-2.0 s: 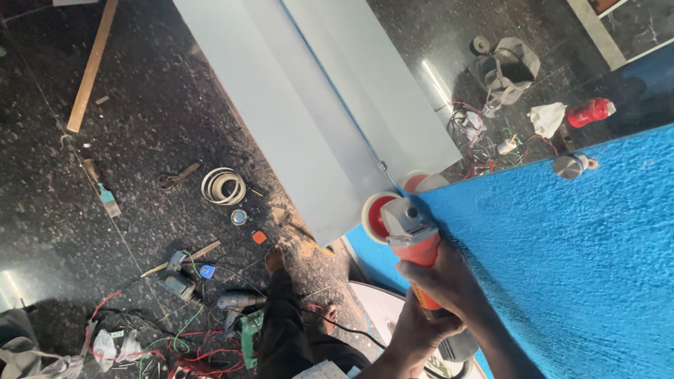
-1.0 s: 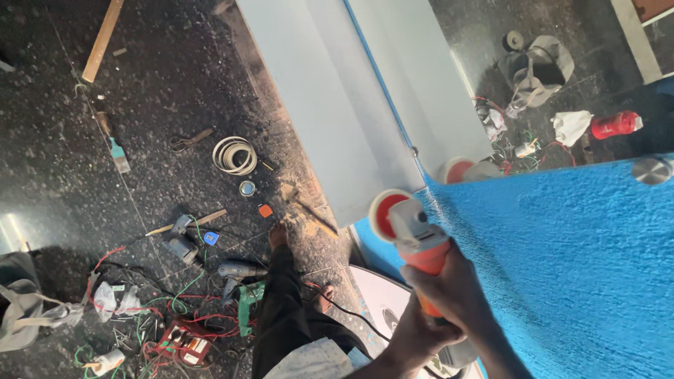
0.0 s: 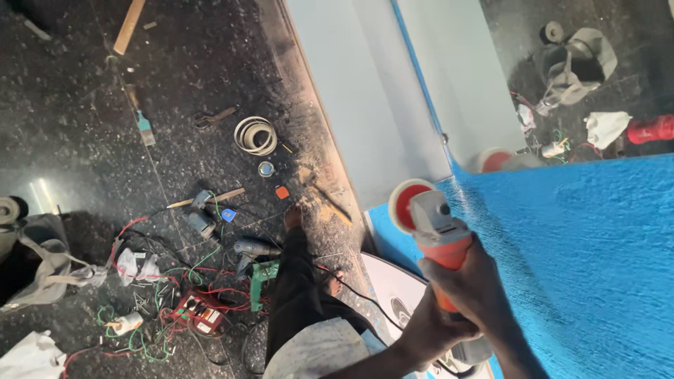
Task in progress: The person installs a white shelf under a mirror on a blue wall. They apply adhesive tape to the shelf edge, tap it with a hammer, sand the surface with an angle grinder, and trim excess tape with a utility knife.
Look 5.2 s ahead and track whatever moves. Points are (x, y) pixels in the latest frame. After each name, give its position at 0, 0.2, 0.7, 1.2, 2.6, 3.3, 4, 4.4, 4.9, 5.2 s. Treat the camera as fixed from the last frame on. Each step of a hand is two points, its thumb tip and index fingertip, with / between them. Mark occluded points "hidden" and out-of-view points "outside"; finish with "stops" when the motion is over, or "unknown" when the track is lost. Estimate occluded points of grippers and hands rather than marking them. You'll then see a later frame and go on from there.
orange and grey angle grinder: (445, 258) (412, 273) (416, 272) (440, 265) (453, 310) (446, 342) (438, 272) (412, 276) (419, 275) (421, 270)
left hand: (477, 334)/(459, 276) (458, 341)/(434, 285) (455, 340)/(437, 290) (465, 332)/(456, 280) (368, 297)/(374, 262) (367, 228)/(368, 213) (457, 346)/(442, 302) (442, 349)/(430, 305) (447, 346)/(433, 301) (449, 341)/(436, 299)
right hand: (420, 268)/(445, 231) (396, 282)/(423, 242) (396, 279)/(420, 241) (422, 265)/(450, 228) (428, 314)/(457, 278) (423, 340)/(452, 313) (416, 275)/(446, 241) (399, 283)/(426, 246) (398, 280)/(423, 242) (402, 275)/(427, 236)

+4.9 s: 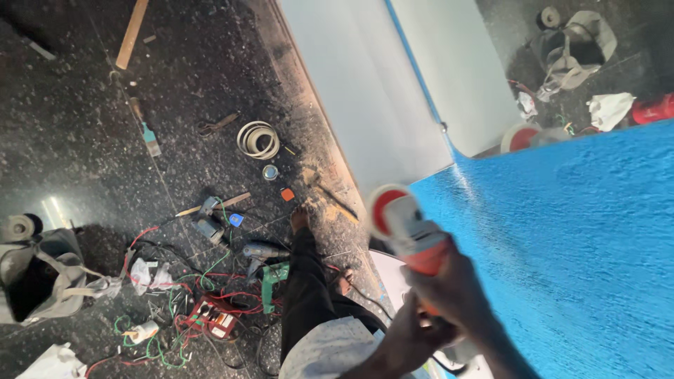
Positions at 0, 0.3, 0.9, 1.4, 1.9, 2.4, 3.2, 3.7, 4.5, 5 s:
orange and grey angle grinder: (427, 263) (428, 258) (417, 263) (439, 253) (454, 240) (456, 232) (458, 243) (452, 243) (472, 331) (385, 276)
left hand: (459, 333)/(443, 289) (460, 327)/(445, 287) (451, 331)/(434, 290) (471, 320)/(454, 285) (477, 310)/(464, 270) (477, 302)/(466, 268) (481, 313)/(468, 277) (474, 315)/(461, 279) (384, 224)/(397, 195) (410, 324)/(385, 279)
right hand: (406, 268)/(429, 230) (409, 264)/(433, 224) (400, 271)/(423, 236) (425, 256)/(446, 221) (435, 243)/(461, 202) (438, 233)/(460, 195) (435, 246)/(459, 209) (430, 249)/(454, 211) (448, 329)/(472, 304) (370, 279)/(392, 248)

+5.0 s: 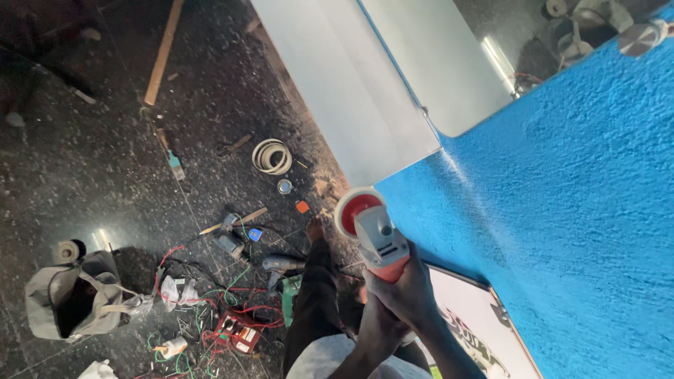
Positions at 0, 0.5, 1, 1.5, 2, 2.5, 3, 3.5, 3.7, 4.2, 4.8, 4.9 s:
orange and grey angle grinder: (390, 271) (434, 233) (424, 240) (428, 240) (427, 237) (407, 252) (429, 240) (440, 226) (430, 232) (437, 224) (442, 217) (442, 218)
left hand: (421, 320)/(392, 275) (448, 291)/(422, 241) (439, 300)/(417, 249) (470, 304)/(433, 254) (473, 300)/(438, 253) (448, 311)/(418, 267) (460, 297)/(432, 253) (472, 283)/(442, 246) (466, 289)/(432, 248) (475, 282)/(443, 242) (479, 278)/(445, 237) (484, 277)/(451, 239)
right hand: (371, 273)/(393, 241) (407, 237)/(432, 211) (397, 246)/(423, 218) (403, 246)/(429, 209) (402, 244)/(426, 208) (388, 261)/(412, 225) (407, 245)/(429, 212) (420, 231)/(446, 193) (410, 237)/(432, 201) (420, 228)/(444, 191) (426, 223)/(447, 185) (427, 223)/(449, 182)

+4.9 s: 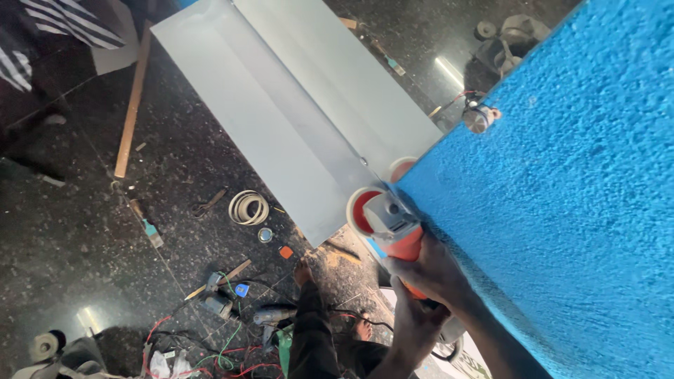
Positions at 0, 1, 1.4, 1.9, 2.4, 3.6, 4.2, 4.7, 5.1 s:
orange and grey angle grinder: (404, 252) (409, 318) (437, 350) (447, 362) (443, 360) (413, 304) (372, 309) (400, 272) (372, 293)
left hand: (455, 304)/(419, 269) outside/(396, 348) (335, 244)/(331, 217) (334, 230)/(350, 202) (332, 230)/(348, 206) (412, 369)/(405, 357) (437, 378)/(409, 339) (464, 335)/(432, 291) (438, 354)/(411, 311)
right hand: (389, 261)/(404, 217) (389, 318)/(395, 286) (422, 341)/(421, 320) (431, 356)/(434, 336) (430, 349)/(432, 327) (396, 296)/(408, 269) (367, 309)/(379, 264) (392, 277)/(407, 237) (369, 304)/(387, 258)

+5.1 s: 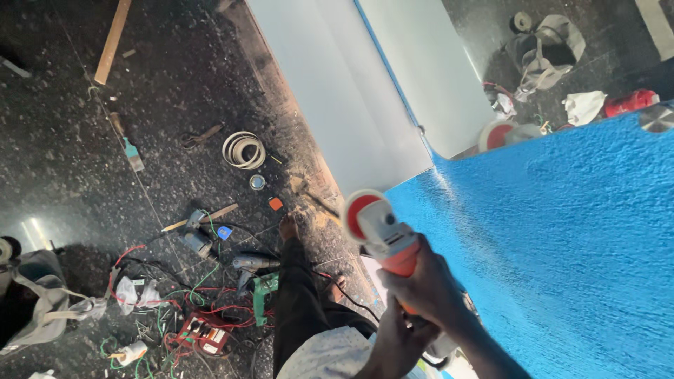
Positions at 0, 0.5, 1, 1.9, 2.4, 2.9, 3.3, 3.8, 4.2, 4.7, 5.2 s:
orange and grey angle grinder: (401, 265) (441, 292) (399, 293) (167, 165) (126, 189) (85, 217) (66, 224) (58, 217) hidden hidden hidden
teal chisel with wooden handle: (127, 144) (127, 144) (127, 144) (127, 144) (127, 144) (127, 144) (122, 128) (215, 151) (163, 202) (326, 336) (336, 273)
left hand: (440, 329)/(418, 286) (431, 373)/(422, 329) (408, 356)/(405, 334) (238, 191)/(226, 192) (175, 188)/(167, 206) (117, 207)/(112, 226) (95, 215)/(87, 234) (124, 183)/(113, 195) (200, 175)/(214, 178) (317, 230)/(328, 224) (362, 236)/(390, 228)
right hand: (385, 273)/(407, 234) (426, 279)/(432, 255) (396, 262)/(391, 260) (191, 183)/(196, 174) (254, 172)/(261, 170) (126, 145)/(108, 137) (91, 157)/(76, 157) (157, 134)/(161, 130) (118, 159)/(120, 137) (330, 307)/(364, 300) (361, 247)/(393, 245)

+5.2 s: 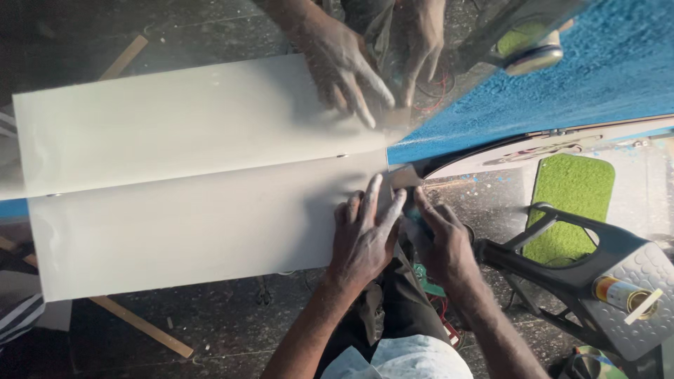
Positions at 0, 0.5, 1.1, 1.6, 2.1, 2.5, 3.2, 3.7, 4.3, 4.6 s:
teal chisel with wooden handle: (419, 226) (408, 217) (404, 215) (401, 208) (394, 193) (391, 193) (380, 182) (405, 193) (442, 231) (402, 199)
left hand: (399, 224)/(403, 192) (392, 221)/(392, 188) (392, 218)/(395, 186) (391, 210)/(395, 178) (386, 205)/(390, 174) (389, 203)/(391, 172) (366, 201)/(384, 164) (376, 178)/(369, 159) (394, 131)/(386, 134) (349, 172)/(355, 190)
right hand: (411, 226)/(422, 189) (401, 220)/(412, 185) (402, 216)/(411, 182) (402, 205)/(409, 172) (397, 199)/(404, 166) (397, 197)/(399, 166) (391, 188)/(393, 156) (415, 184)/(423, 156) (457, 221)/(463, 198) (410, 209)/(415, 179)

